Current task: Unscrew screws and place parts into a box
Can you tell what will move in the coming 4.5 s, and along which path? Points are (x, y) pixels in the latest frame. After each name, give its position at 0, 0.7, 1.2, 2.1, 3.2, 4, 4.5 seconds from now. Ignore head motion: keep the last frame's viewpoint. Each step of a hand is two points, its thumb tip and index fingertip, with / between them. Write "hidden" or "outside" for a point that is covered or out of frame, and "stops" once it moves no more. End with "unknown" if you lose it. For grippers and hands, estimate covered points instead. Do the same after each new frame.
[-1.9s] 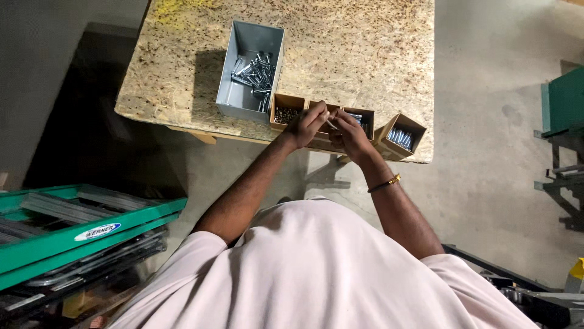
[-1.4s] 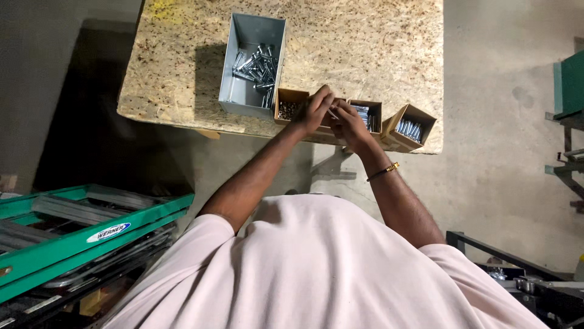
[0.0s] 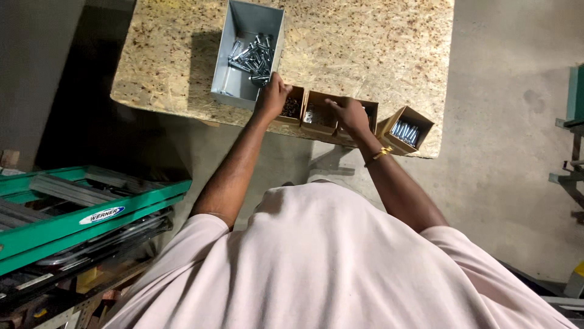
silver threaded bolt: (361, 111) (397, 116) (448, 138) (400, 126) hidden hidden hidden
silver metal sleeve: (352, 115) (376, 124) (368, 116) (356, 104) (352, 106) (363, 121) (367, 126)
left hand: (289, 85)/(282, 87) (368, 128)/(369, 124) (401, 130)/(399, 126) (355, 110)/(354, 105) (361, 126)/(362, 121) (364, 125)/(372, 113) (373, 120)/(372, 114)
right hand: (334, 103)/(335, 109) (421, 103)/(410, 108) (453, 126)/(453, 124) (391, 116)/(397, 118) (388, 128)/(395, 132) (377, 129)/(383, 124) (371, 137)/(375, 125)

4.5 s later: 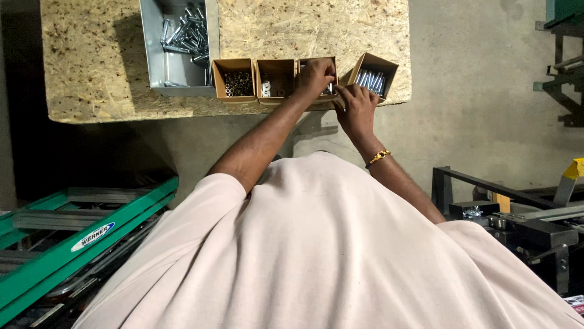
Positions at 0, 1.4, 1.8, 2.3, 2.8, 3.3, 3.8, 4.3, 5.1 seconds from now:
silver threaded bolt: hidden hidden hidden (206, 63) (268, 88) (269, 93) (270, 85) (272, 88) (271, 92)
silver metal sleeve: hidden hidden hidden (209, 64) (273, 88) (271, 94) (273, 87) (274, 90) (272, 94)
left hand: (335, 78)/(332, 73) (217, 59)/(218, 51) (191, 57)/(190, 44) (194, 64)/(191, 56) (255, 94)/(255, 87) (260, 84)/(260, 101) (260, 71)/(262, 86) (263, 65)/(269, 81) (267, 67)/(270, 82)
right hand: (333, 100)/(335, 86) (303, 84)/(306, 73) (299, 91)/(302, 80) (269, 86)/(270, 74) (274, 84)/(270, 79) (264, 90)/(263, 102) (266, 79)/(264, 85) (267, 81)/(265, 92) (265, 87)/(261, 95)

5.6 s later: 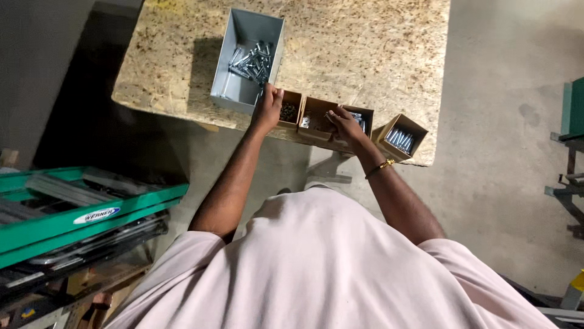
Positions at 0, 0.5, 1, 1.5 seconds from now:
silver threaded bolt: (336, 123) (350, 122) (363, 122) (400, 130)
silver metal sleeve: (339, 123) (356, 121) (372, 118) hidden
left hand: (281, 89)/(278, 97) (290, 109)/(285, 97) (352, 127)/(349, 120) (390, 136)/(390, 134)
right hand: (327, 109)/(327, 111) (327, 106)/(329, 117) (380, 107)/(369, 115) (438, 141)/(435, 145)

